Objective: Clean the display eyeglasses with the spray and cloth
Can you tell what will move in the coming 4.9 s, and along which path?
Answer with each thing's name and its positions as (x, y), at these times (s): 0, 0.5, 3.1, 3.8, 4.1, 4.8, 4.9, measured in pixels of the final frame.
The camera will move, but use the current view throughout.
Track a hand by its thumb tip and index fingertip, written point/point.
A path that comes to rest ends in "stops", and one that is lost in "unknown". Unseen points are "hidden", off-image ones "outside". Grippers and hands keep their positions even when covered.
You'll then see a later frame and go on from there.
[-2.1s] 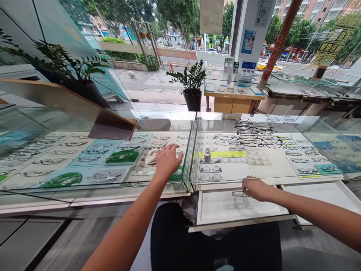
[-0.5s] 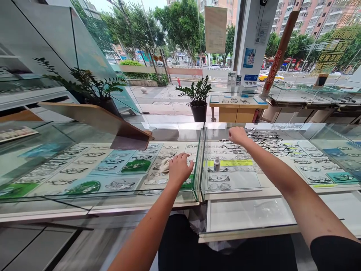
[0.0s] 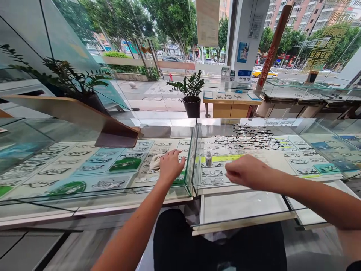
gray patterned eyeglasses: hidden hidden (250, 199) (222, 124) (221, 129) stops
right hand: (229, 172)/(235, 179) (233, 179)/(233, 179) (254, 188)/(250, 193) (224, 124)/(226, 128) (223, 128)/(223, 131) (221, 133)/(222, 134) (221, 133)/(222, 133)

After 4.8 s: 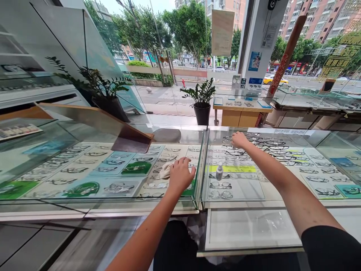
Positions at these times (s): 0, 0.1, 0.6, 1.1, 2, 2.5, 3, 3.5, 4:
thin metal-framed eyeglasses: hidden hidden hidden hidden hidden hidden hidden (244, 209) (243, 145)
left hand: (192, 165)/(191, 162) (192, 165)/(191, 162) (192, 164)/(191, 161) (190, 165)/(189, 159) (187, 168)/(184, 161) (186, 169)/(181, 162) (190, 166)/(185, 158) (194, 163)/(188, 155) (193, 164)/(186, 158)
right hand: (231, 141)/(232, 142) (231, 141)/(232, 142) (247, 150)/(246, 151) (254, 227)/(259, 224) unknown

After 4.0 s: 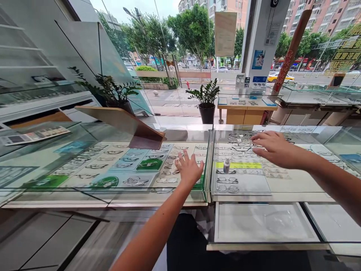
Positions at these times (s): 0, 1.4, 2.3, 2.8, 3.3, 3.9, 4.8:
thin metal-framed eyeglasses: (248, 141) (237, 138) stops
right hand: (250, 147)/(249, 150) (241, 135)/(241, 136) (257, 166)/(260, 169) (253, 169)/(251, 168) (250, 171)/(247, 165) stops

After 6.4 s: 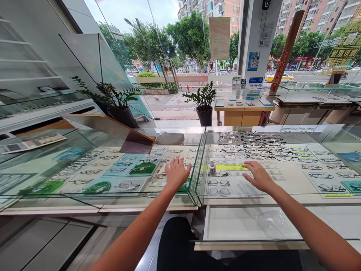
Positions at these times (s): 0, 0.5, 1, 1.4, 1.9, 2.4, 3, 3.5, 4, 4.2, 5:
small white spray bottle: (212, 168) (212, 168) (212, 168) (212, 168) (212, 168) (209, 162) (143, 166) stops
round clear-framed eyeglasses: (218, 192) (218, 192) (218, 192) (218, 192) (218, 192) (218, 192) (218, 186) (214, 197) (204, 149) (203, 150) (202, 153)
left hand: (188, 163)/(183, 159) (188, 163)/(183, 159) (188, 163)/(183, 158) (189, 163)/(185, 159) (193, 161)/(191, 155) (217, 163)/(216, 158) (154, 164)/(152, 163) (156, 165)/(153, 165) stops
right hand: (243, 172)/(241, 167) (243, 172)/(241, 167) (244, 172)/(241, 167) (260, 169)/(258, 166) (230, 207)/(228, 204) (222, 194)/(221, 188) (223, 187)/(222, 187) (222, 193)/(224, 196) (210, 151)/(211, 156) (209, 152)/(210, 155) (215, 209)/(213, 207)

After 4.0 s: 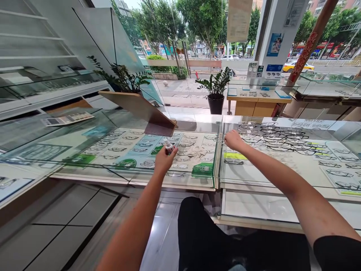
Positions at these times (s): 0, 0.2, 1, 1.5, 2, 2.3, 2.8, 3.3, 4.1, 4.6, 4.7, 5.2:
black-framed eyeglasses: (234, 162) (234, 162) (234, 162) (232, 162) (238, 207) (229, 145) (221, 134) stops
light wire-framed eyeglasses: hidden hidden hidden hidden hidden hidden hidden hidden hidden (233, 153) (233, 152) (236, 173)
right hand: (226, 139)/(226, 145) (225, 140)/(225, 144) (230, 193)/(227, 191) (234, 163)/(232, 163) (246, 206)/(245, 209) (233, 144)/(233, 147) (224, 131)/(224, 134) (225, 175)/(226, 177) (231, 170)/(229, 168) (228, 157)/(230, 153) (228, 157)/(230, 153) (236, 177)/(235, 170)

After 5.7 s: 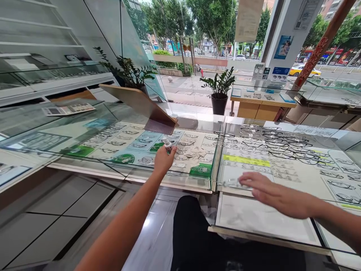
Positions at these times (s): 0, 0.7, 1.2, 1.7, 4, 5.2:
light wire-framed eyeglasses: (234, 182) (222, 128) stops
right hand: (249, 189)/(236, 185) (218, 125)/(225, 133) (222, 133)/(223, 134) (223, 198)/(220, 190) unknown

